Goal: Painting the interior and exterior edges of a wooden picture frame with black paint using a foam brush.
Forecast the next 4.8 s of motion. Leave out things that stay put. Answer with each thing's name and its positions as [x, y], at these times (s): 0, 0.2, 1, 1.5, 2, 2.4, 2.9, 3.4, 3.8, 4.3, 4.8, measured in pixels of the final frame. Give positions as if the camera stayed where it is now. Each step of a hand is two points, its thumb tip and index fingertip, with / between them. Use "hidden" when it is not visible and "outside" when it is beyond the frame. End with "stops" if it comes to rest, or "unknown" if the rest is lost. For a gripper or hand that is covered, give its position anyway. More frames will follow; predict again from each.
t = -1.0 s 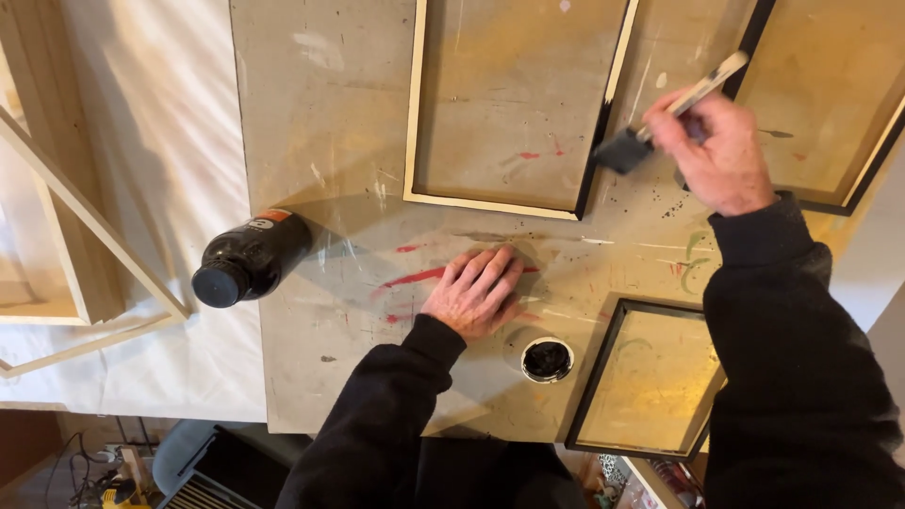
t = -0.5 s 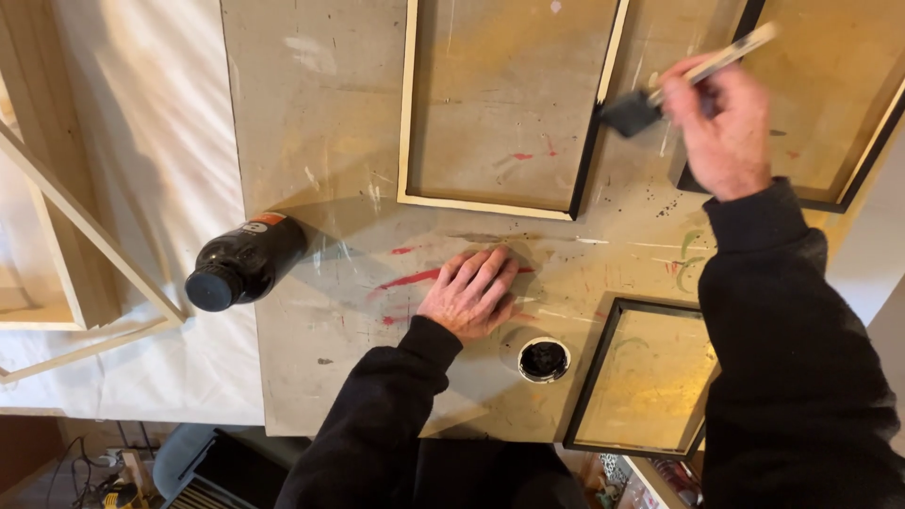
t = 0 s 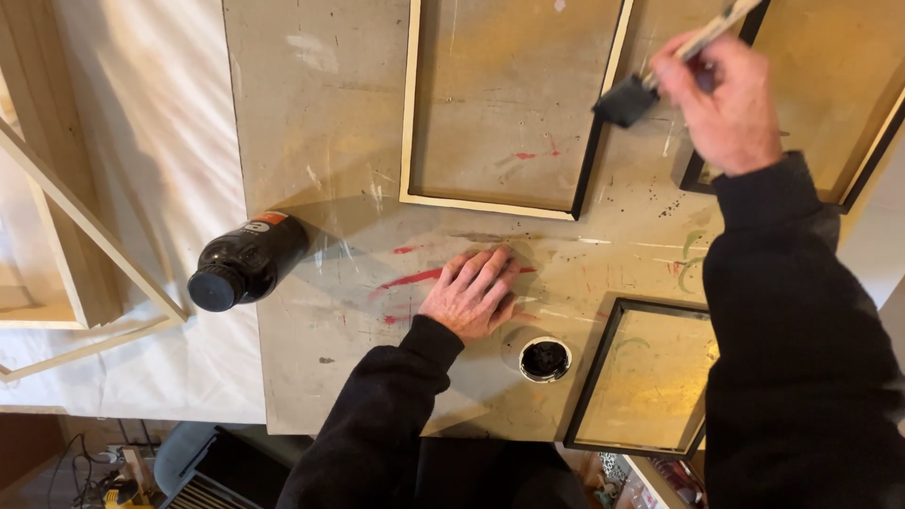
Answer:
black foam brush with wooden handle: [679, 57] [676, 22] hidden hidden [707, 7] [699, 32] [725, 3] [699, 18] [685, 28] [670, 76] [657, 138]
right hand: [662, 70]/[662, 79] [687, 13]/[685, 30] outside/[729, 8] outside/[732, 16] outside/[706, 25] [693, 23]/[703, 37] [715, 24]/[717, 34] [702, 23]/[704, 31] [687, 33]/[688, 33] [673, 86]/[672, 77] [657, 145]/[659, 132]

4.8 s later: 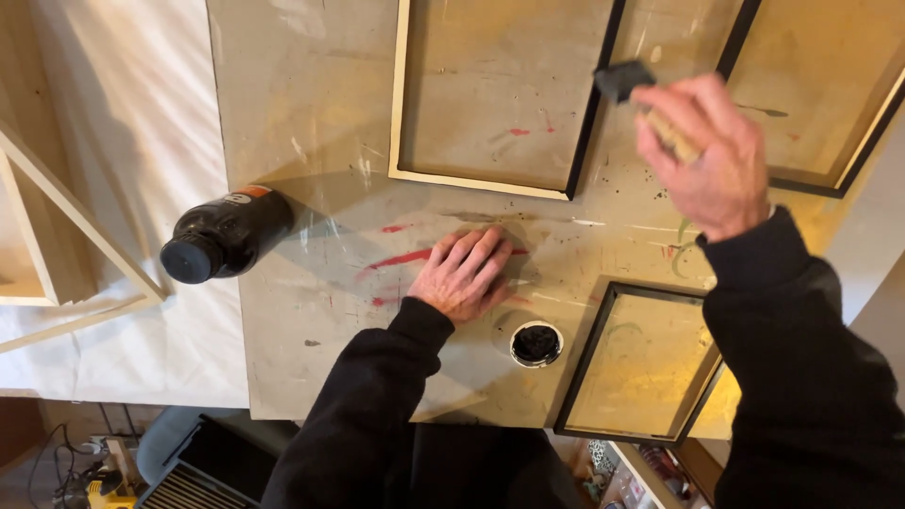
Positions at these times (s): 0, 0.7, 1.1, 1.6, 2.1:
black foam brush with wooden handle: [648, 112] [610, 250] [592, 255] [547, 247] [567, 249]
left hand: [505, 282]/[505, 239] [502, 285]/[505, 243] [494, 287]/[498, 244] [456, 280]/[468, 244] [452, 280]/[467, 244]
right hand: [648, 119]/[650, 105] [603, 250]/[602, 232] [575, 262]/[579, 246] [546, 252]/[557, 234] [556, 252]/[564, 237]

